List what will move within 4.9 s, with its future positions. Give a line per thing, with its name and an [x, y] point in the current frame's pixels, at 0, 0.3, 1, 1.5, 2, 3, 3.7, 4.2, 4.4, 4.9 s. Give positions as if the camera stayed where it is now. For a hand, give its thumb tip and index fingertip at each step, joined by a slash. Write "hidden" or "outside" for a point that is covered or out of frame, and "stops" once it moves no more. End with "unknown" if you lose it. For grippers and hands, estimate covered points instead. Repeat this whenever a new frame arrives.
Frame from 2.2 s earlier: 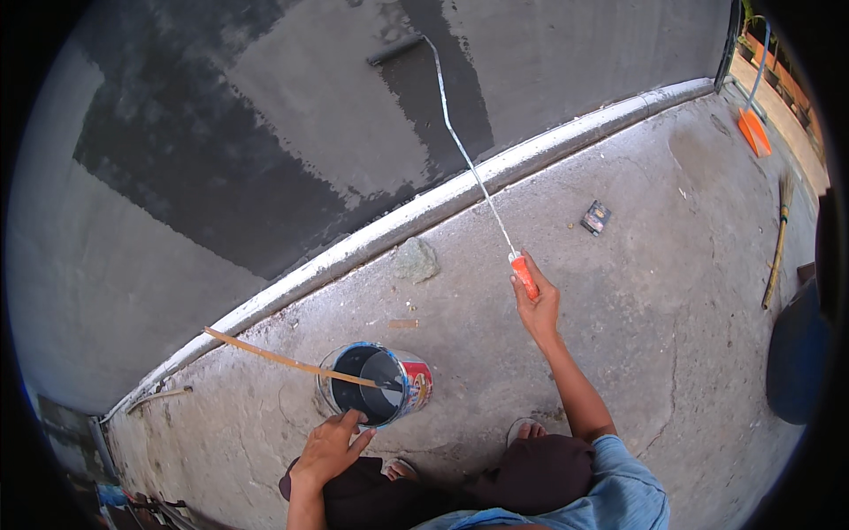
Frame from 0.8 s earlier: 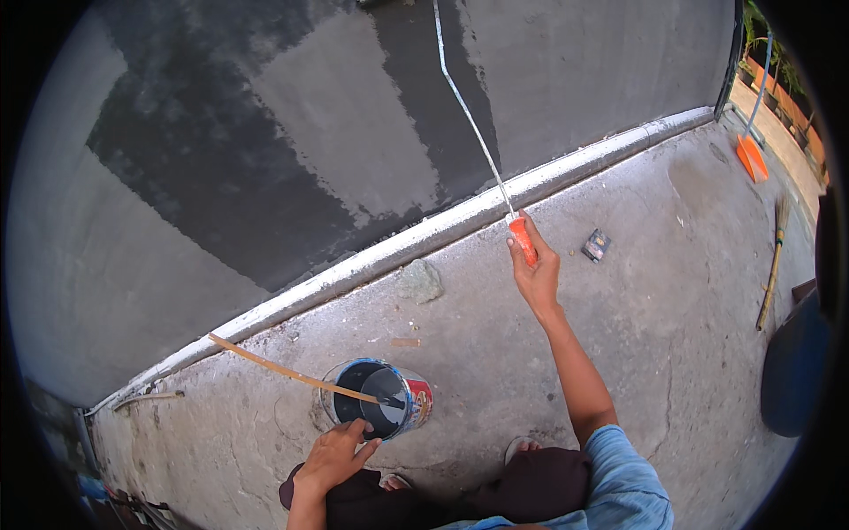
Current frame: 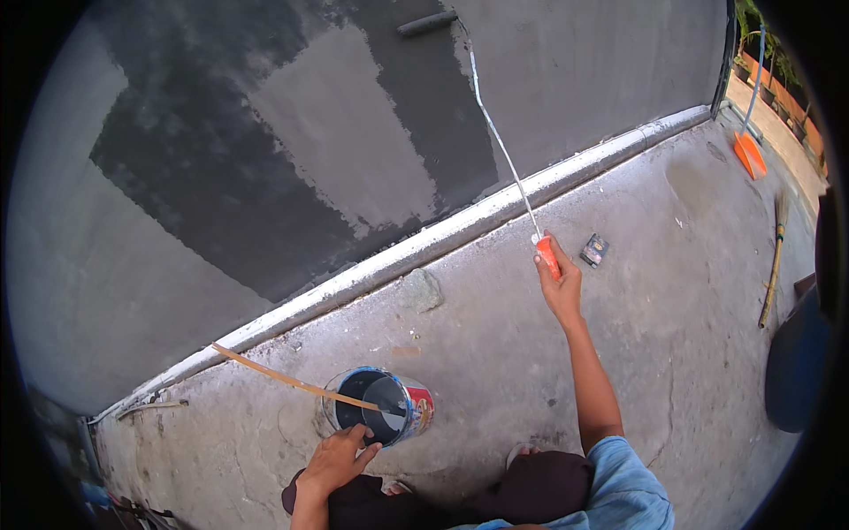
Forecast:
long paint roller with orange handle: [503, 148] [520, 117] [528, 170] [537, 178] [536, 171] [550, 253] [535, 229] [543, 220] [543, 220] [540, 233]
right hand: [537, 251]/[547, 225] [554, 231]/[564, 205] [564, 272]/[574, 244] [577, 276]/[584, 248] [576, 273]/[583, 246] [581, 327]/[587, 308] [568, 313]/[575, 292] [578, 302]/[583, 281] [580, 303]/[586, 282] [576, 313]/[582, 295]

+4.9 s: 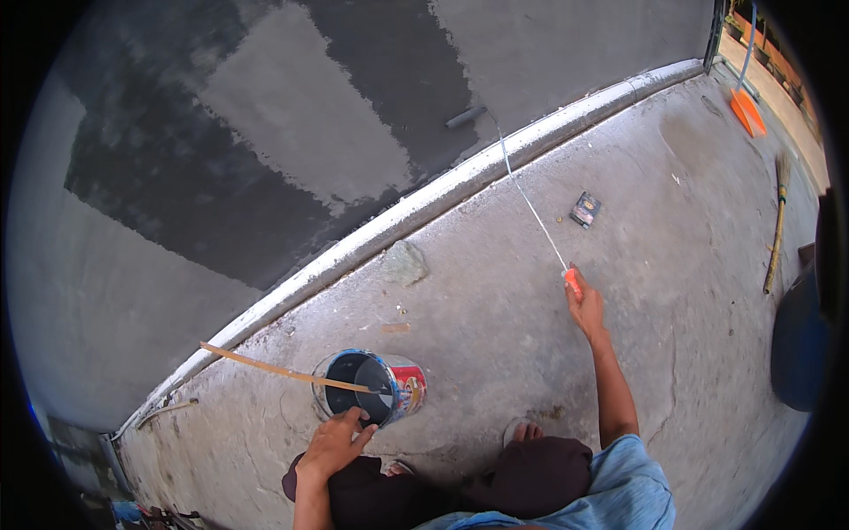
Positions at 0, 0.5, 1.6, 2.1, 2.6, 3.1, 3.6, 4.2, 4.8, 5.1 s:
long paint roller with orange handle: [525, 200] [523, 182] [528, 210] [519, 164] [530, 203] [482, 313] [404, 401] [389, 404] [458, 399] [464, 397]
wooden stirring stick: [287, 372] [287, 372] [287, 372] [287, 372] [287, 372] [287, 372] [290, 352] [296, 340] [276, 365] [275, 371]
left hand: [374, 428]/[362, 418] [375, 427]/[362, 418] [380, 425]/[367, 416] [382, 423]/[369, 415] [377, 431]/[364, 431] [270, 399]/[268, 408] [325, 372]/[335, 372] [349, 368]/[356, 363] [337, 376]/[349, 376] [333, 377]/[345, 375]
right hand: [569, 284]/[574, 263] [569, 275]/[574, 254] [569, 289]/[574, 271] [566, 262]/[571, 239] [573, 292]/[579, 270] [656, 329]/[645, 295] [502, 377]/[465, 353] [453, 406]/[413, 374] [633, 436]/[630, 415] [636, 405]/[633, 387]

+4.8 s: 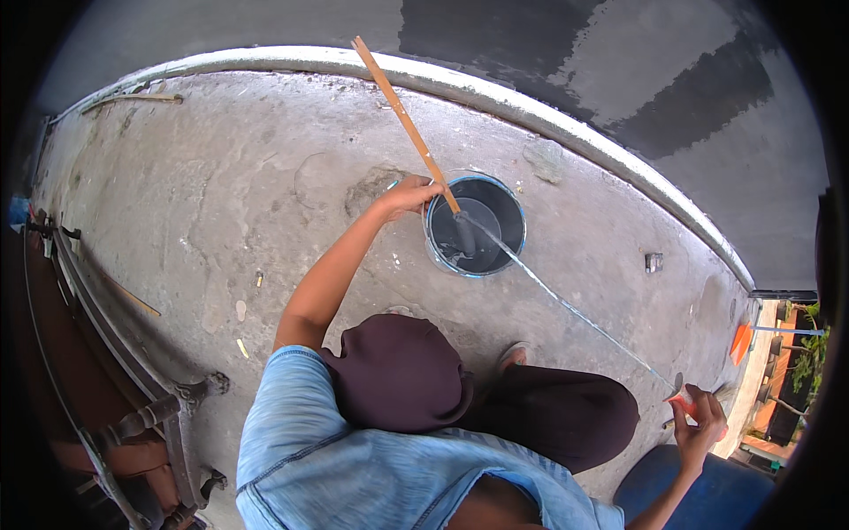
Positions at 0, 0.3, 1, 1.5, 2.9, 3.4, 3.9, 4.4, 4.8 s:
long paint roller with orange handle: [564, 303] [562, 305] [553, 284] [496, 249] [415, 233] [453, 204] [689, 123] [705, 120] [699, 116]
paint bucket with red label: [474, 224] [475, 225] [405, 217] [337, 216] [301, 235] stops
wooden stirring stick: [407, 126] [413, 132] [318, 173] [244, 208] [262, 277] stops
left hand: [445, 189]/[443, 197] [443, 188]/[441, 194] [361, 198]/[359, 204] [291, 215]/[292, 218] [245, 276]/[257, 284] [336, 225]/[319, 233] [498, 341]/[489, 308] [497, 341]/[487, 309] [504, 341]/[489, 308]
right hand: [676, 405]/[692, 389] [674, 392]/[689, 378] [650, 367]/[665, 354] [595, 311]/[607, 300] [505, 271]/[514, 258] [532, 312]/[534, 281] [645, 247]/[660, 233] [660, 218]/[674, 210] [649, 209]/[664, 200]

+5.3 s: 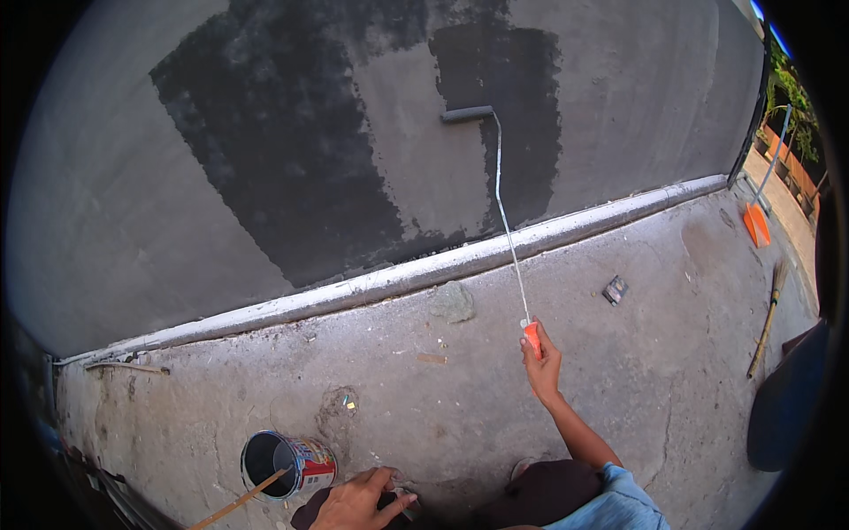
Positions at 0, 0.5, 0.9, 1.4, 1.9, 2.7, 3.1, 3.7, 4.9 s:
long paint roller with orange handle: [507, 228] [509, 157] [510, 251] [510, 303] [511, 309] [516, 268] [520, 309] [517, 308] [510, 156]
right hand: [523, 340]/[534, 318] [526, 282]/[538, 260] [526, 356]/[536, 337] [529, 385]/[536, 372] [531, 386]/[541, 371] [538, 371]/[546, 357] [541, 386]/[549, 374] [540, 382]/[548, 370] [536, 283]/[547, 259]

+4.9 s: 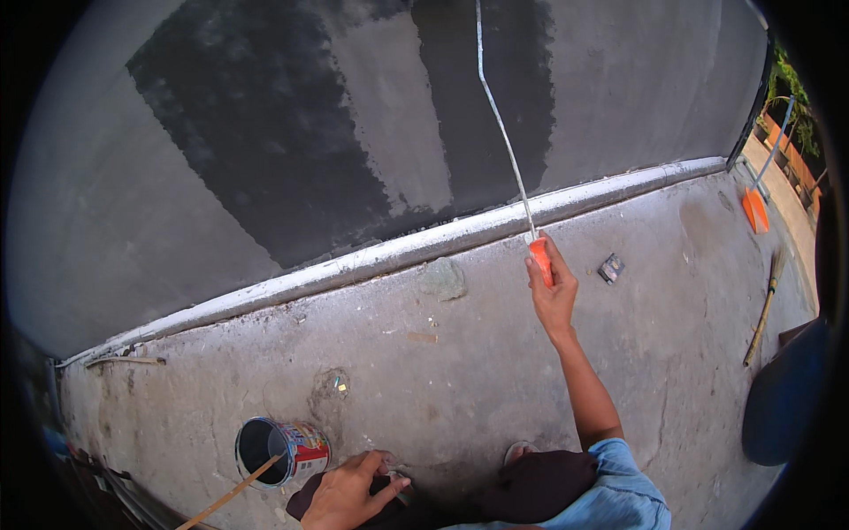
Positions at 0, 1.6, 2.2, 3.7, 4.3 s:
long paint roller with orange handle: [501, 126] [483, 272] [482, 289] [477, 182] [433, 128]
right hand: [529, 260]/[542, 235] [505, 369]/[515, 346] [502, 376]/[510, 357] [499, 312]/[510, 285] [467, 275]/[479, 243]

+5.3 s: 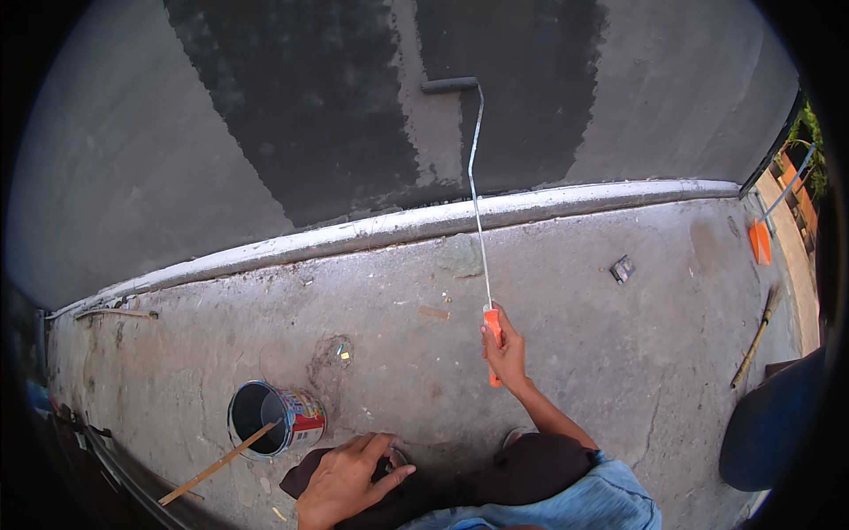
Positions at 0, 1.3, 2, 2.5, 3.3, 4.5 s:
long paint roller with orange handle: [478, 216] [473, 286] [471, 275] [474, 191] [447, 121] [433, 127]
right hand: [483, 329]/[492, 304] [480, 366]/[486, 354] [474, 365]/[482, 348] [482, 316]/[490, 293] [458, 253]/[470, 219] [437, 256]/[448, 221]

